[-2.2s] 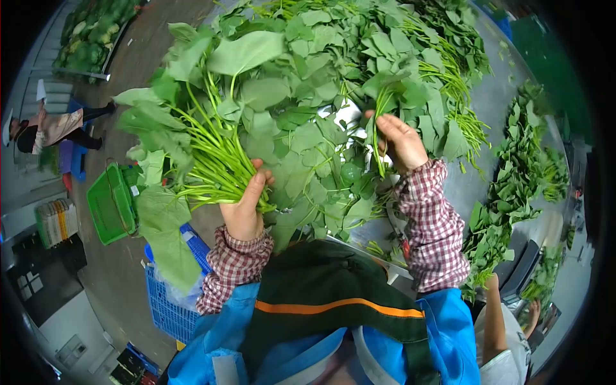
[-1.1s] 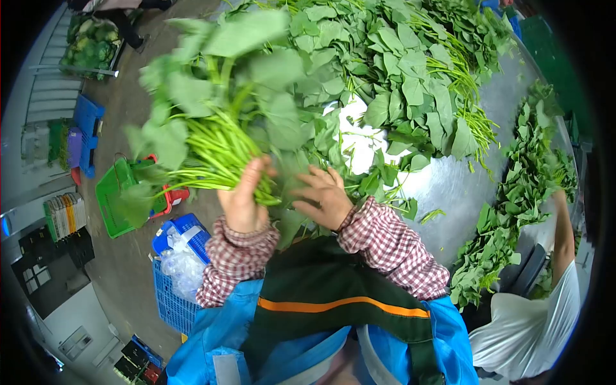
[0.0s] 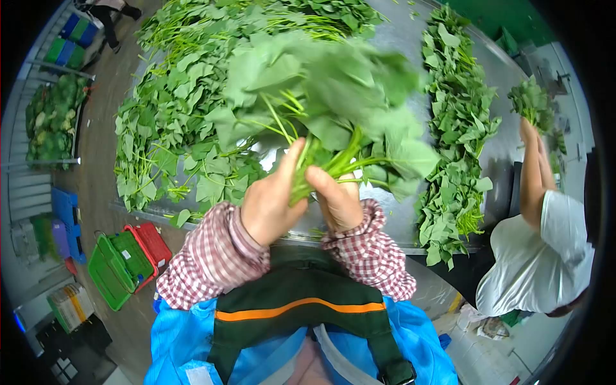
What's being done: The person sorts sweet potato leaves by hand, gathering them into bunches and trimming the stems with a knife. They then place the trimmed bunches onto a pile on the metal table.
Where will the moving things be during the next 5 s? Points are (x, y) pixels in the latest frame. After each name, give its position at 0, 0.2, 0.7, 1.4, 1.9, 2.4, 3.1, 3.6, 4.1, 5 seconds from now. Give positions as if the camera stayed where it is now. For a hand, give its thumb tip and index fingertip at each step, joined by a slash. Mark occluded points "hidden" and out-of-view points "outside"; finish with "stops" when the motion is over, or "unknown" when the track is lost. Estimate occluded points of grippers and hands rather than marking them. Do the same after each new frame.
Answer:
bunch of sweet potato leaves: (327, 120) (359, 114) (401, 115) (460, 137) (482, 135) (513, 111) hidden hidden hidden hidden
red-handled curved knife: (345, 219) (345, 219) (352, 226) (343, 233) (343, 233) (343, 233) (343, 233) (368, 180) (271, 152) (187, 191)
heap of loose leaf scraps: (193, 173) (193, 173) (193, 173) (193, 173) (193, 173) (193, 173) (193, 173) (212, 182) (137, 168) (106, 151)
left hand: (304, 195)/(298, 142) (361, 187)/(363, 170) (417, 168)/(413, 159) (452, 195)/(443, 158) (435, 195)/(436, 184) (408, 157)/(411, 148) (282, 175)/(277, 155) (244, 216)/(256, 192) (159, 194)/(151, 175) (118, 160)/(120, 145)
right hand: (312, 175)/(310, 148) (369, 170)/(371, 152) (400, 216)/(405, 200) (457, 173)/(445, 156) (487, 175)/(495, 151) (504, 135)/(513, 125) (473, 142)/(471, 131) (363, 200)/(363, 177) (254, 168)/(242, 146) (177, 193)/(163, 180)

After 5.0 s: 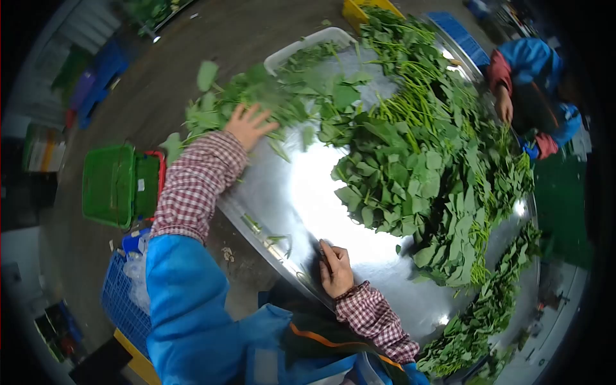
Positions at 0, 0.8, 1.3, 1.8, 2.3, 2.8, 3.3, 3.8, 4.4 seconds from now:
red-handled curved knife: (321, 252) (378, 282) (394, 307) (403, 328) stops
left hand: (257, 136)/(275, 123) (340, 119)/(355, 101) (476, 220)/(476, 215) (479, 242)/(475, 231) (477, 237)/(488, 231) (465, 266)/(479, 259) (464, 274)/(471, 268) (462, 275)/(471, 262) (482, 274)/(506, 249)
right hand: (329, 267)/(328, 246) (393, 310)/(399, 298) (397, 328)/(405, 318) (506, 283)/(510, 275) (489, 229)/(487, 225) (496, 243)/(497, 237) (491, 264)/(490, 259) (507, 257)/(504, 251) (471, 299)/(475, 293)

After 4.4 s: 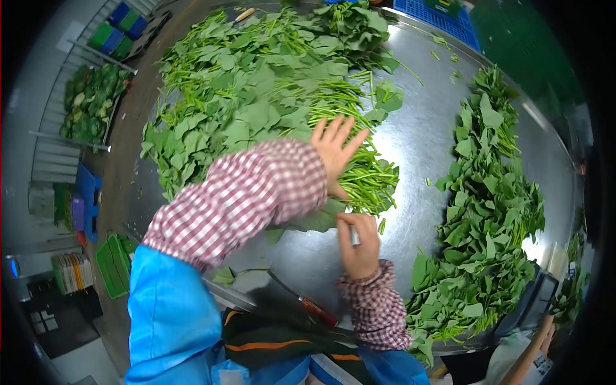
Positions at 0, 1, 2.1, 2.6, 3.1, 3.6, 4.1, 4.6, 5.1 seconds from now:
red-handled curved knife: (302, 300) (302, 300) (302, 300) (302, 300) (294, 297) (286, 293) (104, 273) (99, 251) (99, 234)
bunch of sweet potato leaves: (322, 164) (318, 158) (189, 128) (65, 260) (123, 294) (163, 289) (150, 291) (130, 276) (115, 265)
left hand: (345, 182)/(358, 118) (302, 133)/(306, 109) (166, 110)/(168, 74) (48, 222)/(41, 178) (140, 283)/(138, 252) (168, 270)/(180, 262) (152, 267)/(164, 259) (131, 250)/(140, 243) (120, 241)/(125, 230)
right hand: (337, 232)/(339, 219) (320, 228)/(346, 196) (367, 144)/(363, 140) (289, 210)/(322, 172) (118, 241)/(120, 217) (300, 302)/(303, 286) (139, 269)/(123, 252) (126, 235)/(123, 227) (133, 222)/(131, 214)

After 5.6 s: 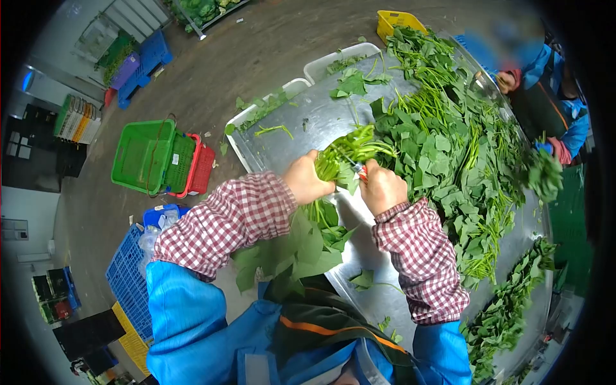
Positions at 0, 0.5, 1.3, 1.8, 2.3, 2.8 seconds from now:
red-handled curved knife: (357, 168) (355, 207) (415, 298) (430, 300) (446, 338) (446, 338)
bunch of sweet potato leaves: (313, 212) (298, 225) (365, 186) (425, 276) stops
left hand: (331, 185)/(321, 165) (330, 207)/(319, 181) (378, 249)/(392, 251) (365, 271)/(360, 252) (385, 267)/(383, 259) (378, 279)/(380, 267)
right hand: (365, 179)/(370, 175) (363, 207)/(366, 201) (402, 305)/(409, 301) (413, 286)/(423, 281) (446, 281)/(455, 273) (404, 292)/(403, 285)

